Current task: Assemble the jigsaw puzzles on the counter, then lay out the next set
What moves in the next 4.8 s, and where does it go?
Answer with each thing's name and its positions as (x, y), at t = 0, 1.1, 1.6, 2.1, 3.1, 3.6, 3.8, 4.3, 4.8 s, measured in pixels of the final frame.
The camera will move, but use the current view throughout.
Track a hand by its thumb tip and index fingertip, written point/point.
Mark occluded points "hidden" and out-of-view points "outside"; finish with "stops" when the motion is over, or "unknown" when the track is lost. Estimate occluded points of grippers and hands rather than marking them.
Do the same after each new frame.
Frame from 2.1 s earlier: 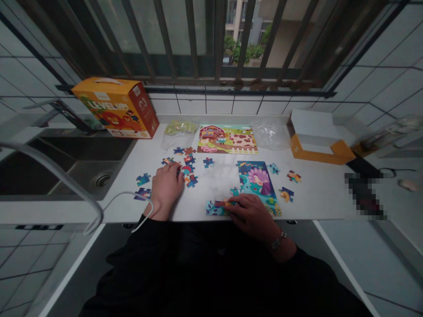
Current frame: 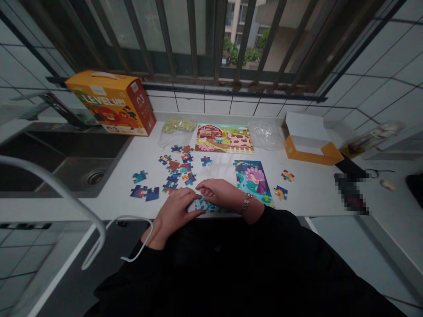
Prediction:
light blue leaf-patterned puzzle piece: (199, 195) (196, 206) (196, 205) (205, 203) stops
dark blue and orange puzzle piece: (190, 179) (190, 179) (190, 179) (190, 179) (190, 179) (190, 179) (190, 179) (190, 181) (196, 186)
left hand: (202, 210)/(201, 199) (199, 210)/(201, 206) (200, 210)/(200, 206) (206, 208)/(207, 205) (207, 208)/(208, 201) (207, 209)/(206, 208) (200, 198)/(201, 196) (193, 186)/(189, 177) (197, 188)/(198, 188)
right hand: (205, 199)/(196, 191) (210, 218)/(203, 209) (209, 218)/(203, 210) (214, 218)/(210, 208) (232, 197)/(236, 199) (231, 198)/(233, 201) stops

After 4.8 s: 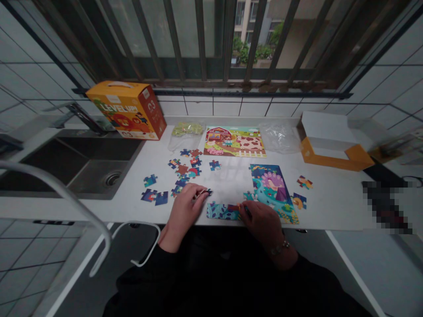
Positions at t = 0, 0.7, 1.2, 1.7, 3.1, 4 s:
dark blue and orange puzzle piece: (205, 192) (234, 205) (236, 204) (236, 204) (237, 205) (253, 211)
dark blue patterned puzzle piece: (177, 191) (177, 191) (177, 191) (177, 191) (178, 192) (241, 211)
left hand: (206, 194)/(207, 193) (229, 206)/(230, 204) (227, 211)/(223, 211) (226, 212)/(220, 216) (185, 195)/(176, 185) (239, 209)/(241, 206)
right hand: (242, 206)/(244, 210) (238, 212)/(235, 200) (237, 210)/(236, 200) (238, 211)/(237, 202) (239, 211)/(237, 203) (258, 207)/(255, 203)

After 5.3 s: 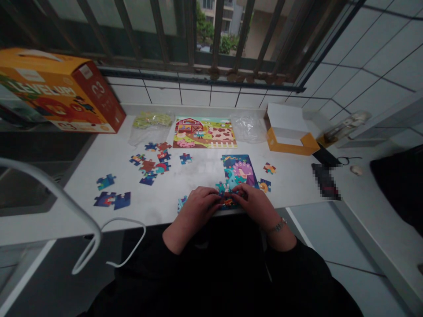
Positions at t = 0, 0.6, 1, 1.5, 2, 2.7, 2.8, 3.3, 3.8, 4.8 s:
dark blue and orange puzzle piece: (230, 199) (229, 201) (228, 201) (225, 204) (224, 202) (254, 189) (253, 187) (227, 203) (231, 201) (233, 201)
left hand: (220, 205)/(222, 201) (217, 199)/(218, 198) (217, 199)/(219, 198) (213, 198)/(219, 195) (212, 198)/(219, 196) (219, 203)/(221, 201) (220, 205)/(222, 202) (220, 211)/(220, 204) (184, 176)/(181, 166) (168, 160)/(156, 153)
right hand: (232, 196)/(233, 194) (232, 199)/(231, 197) (231, 198)/(229, 196) (227, 202)/(227, 200) (221, 205)/(221, 201) (250, 189)/(252, 189) (250, 188)/(251, 187) (225, 210)/(220, 203) (232, 204)/(230, 202) (234, 204)/(233, 199)

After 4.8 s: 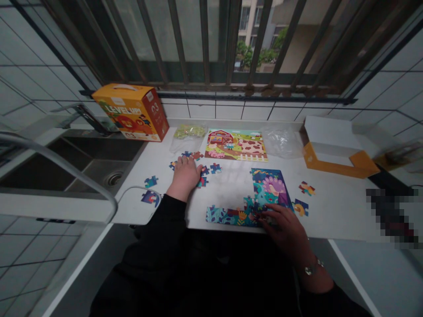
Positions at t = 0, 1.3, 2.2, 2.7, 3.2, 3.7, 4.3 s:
dark blue and orange puzzle piece: (263, 217) (270, 212) (285, 209) (287, 207) (279, 210) (272, 222) (277, 215)
navy blue puzzle piece: (186, 155) (217, 175) (260, 209) (259, 208) (247, 203) (265, 218) (265, 211)
left hand: (201, 167)/(191, 159) (217, 179)/(214, 176) (256, 213)/(256, 203) (257, 214)/(255, 202) (243, 208)/(240, 197) (260, 226)/(260, 212) (254, 211)/(257, 203)
right hand: (264, 220)/(263, 215) (265, 215)/(269, 203) (287, 218)/(282, 200) (285, 212)/(281, 201) (276, 215)/(274, 206) (262, 228)/(261, 213) (274, 222)/(274, 206)

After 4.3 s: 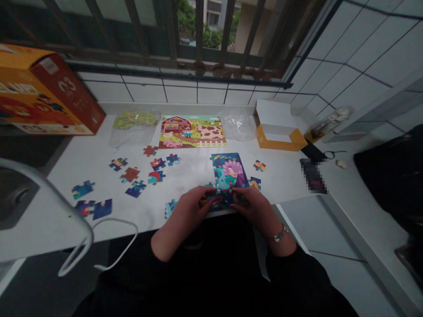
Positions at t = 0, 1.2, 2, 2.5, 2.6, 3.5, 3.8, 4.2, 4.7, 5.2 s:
right hand: (233, 204)/(232, 190) (231, 205)/(227, 202) (231, 208)/(225, 206) (230, 212)/(227, 210) (231, 212)/(227, 210) (225, 214)/(221, 211) (222, 214)/(219, 210) (220, 215)/(219, 206) (230, 207)/(231, 195) (227, 192)/(234, 186)

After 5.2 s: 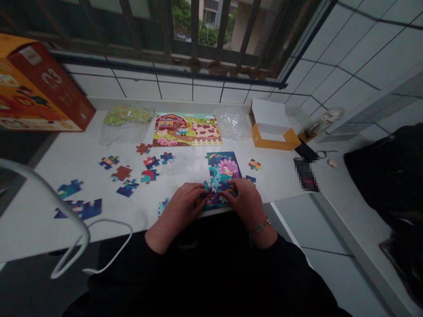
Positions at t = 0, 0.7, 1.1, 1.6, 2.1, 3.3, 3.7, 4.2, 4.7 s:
right hand: (222, 191)/(229, 185) (223, 194)/(226, 177) (225, 198)/(222, 185) (223, 198)/(223, 184) (228, 198)/(223, 188) (220, 200)/(215, 198) (221, 199)/(215, 195) (252, 186)/(254, 177) (255, 184)/(256, 170)

